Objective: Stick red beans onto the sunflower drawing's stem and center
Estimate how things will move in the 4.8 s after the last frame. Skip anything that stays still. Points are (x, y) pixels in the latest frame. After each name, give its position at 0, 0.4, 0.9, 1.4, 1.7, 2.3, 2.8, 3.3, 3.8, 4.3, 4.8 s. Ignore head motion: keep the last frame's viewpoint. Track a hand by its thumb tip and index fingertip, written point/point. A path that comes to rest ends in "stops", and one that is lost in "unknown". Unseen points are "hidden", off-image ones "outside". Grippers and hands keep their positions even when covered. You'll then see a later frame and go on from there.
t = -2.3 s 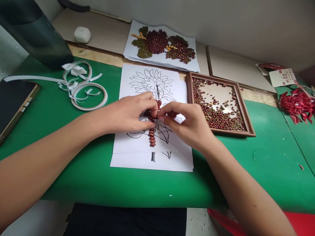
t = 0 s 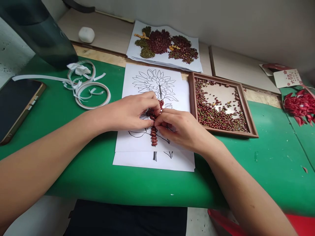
left hand: (153, 121)/(156, 118) (153, 121)/(157, 117) (152, 121)/(157, 118) (152, 120)/(157, 118) (154, 120)/(157, 118) (163, 119)/(159, 113) (161, 125)/(166, 99) (165, 118)/(165, 99) (163, 122)/(165, 101) (163, 122)/(166, 102) (162, 121)/(168, 103)
right hand: (160, 126)/(157, 128) (159, 124)/(156, 128) (162, 126)/(155, 130) (165, 127)/(156, 131) (167, 125)/(155, 127) (188, 100)/(176, 97) (193, 96)/(182, 91) (190, 97)/(179, 92) (184, 100)/(174, 97) (182, 101)/(171, 100) (179, 103)/(169, 101)

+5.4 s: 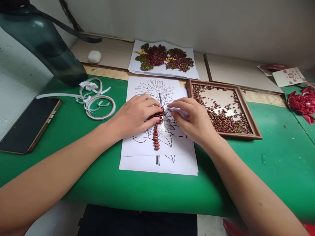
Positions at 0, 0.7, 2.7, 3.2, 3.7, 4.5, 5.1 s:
red bean: hidden hidden hidden hidden (202, 105) (166, 121) (166, 119)
left hand: (159, 118)/(163, 113) (158, 117)/(161, 110) (156, 116)/(161, 111) (156, 116)/(161, 112) (156, 117)/(161, 112) (164, 119)/(166, 120) (163, 118)/(164, 120)

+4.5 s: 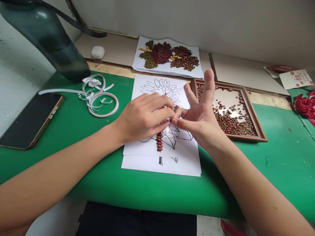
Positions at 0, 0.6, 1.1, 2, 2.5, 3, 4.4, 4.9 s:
left hand: (169, 118)/(172, 119) (168, 117)/(169, 119) (164, 114)/(167, 116) (164, 119)/(165, 119) (164, 119)/(165, 119) (164, 119)/(165, 119) (164, 119)/(168, 117) (165, 121)/(172, 113)
right hand: (170, 118)/(216, 65) (169, 120)/(216, 63) (170, 117)/(222, 61) (172, 118)/(195, 71) (172, 117)/(188, 75) (171, 115)/(187, 76) (181, 109)/(172, 105) (212, 101)/(209, 98)

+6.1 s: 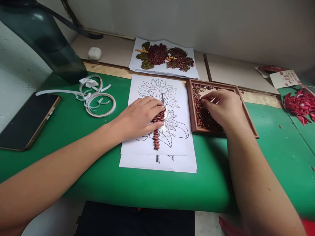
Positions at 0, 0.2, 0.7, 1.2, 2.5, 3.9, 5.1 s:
red bean: hidden (202, 100) (193, 98) (171, 111) (166, 116) stops
left hand: (162, 122)/(165, 111) (162, 122)/(165, 112) (162, 122)/(165, 113) (163, 122)/(168, 114) (162, 114)/(163, 116) (162, 114)/(163, 116) (161, 116)/(164, 116)
right hand: (203, 100)/(201, 101) (203, 100)/(202, 102) (197, 97)/(191, 98) (176, 111)/(171, 113) (170, 113)/(169, 118) (170, 112)/(167, 116) (171, 116)/(169, 118)

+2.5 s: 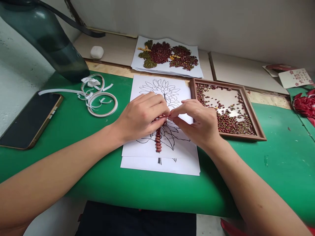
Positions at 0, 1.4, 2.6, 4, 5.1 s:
right hand: (172, 114)/(172, 119) (173, 113)/(170, 117) (174, 117)/(172, 119) (171, 118)/(168, 121) (211, 106)/(208, 99)

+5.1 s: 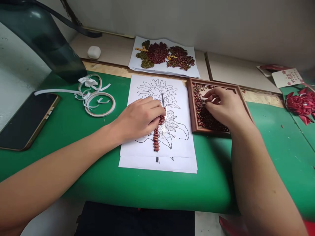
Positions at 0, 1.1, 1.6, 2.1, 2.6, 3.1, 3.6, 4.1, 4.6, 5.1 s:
red bean: hidden hidden hidden hidden hidden hidden hidden (207, 98) (188, 103) (168, 116)
left hand: (158, 116)/(163, 118) (159, 118)/(163, 122) (159, 117)/(164, 119) (159, 118)/(164, 119) (159, 117)/(164, 119) (162, 121)/(165, 117) (161, 120)/(166, 116) (161, 120)/(166, 114) (162, 121)/(167, 115) (163, 115)/(169, 114)
right hand: (208, 105)/(204, 98) (209, 97)/(212, 92) (196, 102)/(193, 91) (191, 104)/(188, 89) (209, 103)/(204, 89) (207, 104)/(202, 92) (205, 103)/(201, 92) (210, 97)/(205, 89) (192, 102)/(188, 91) (171, 116)/(169, 94)

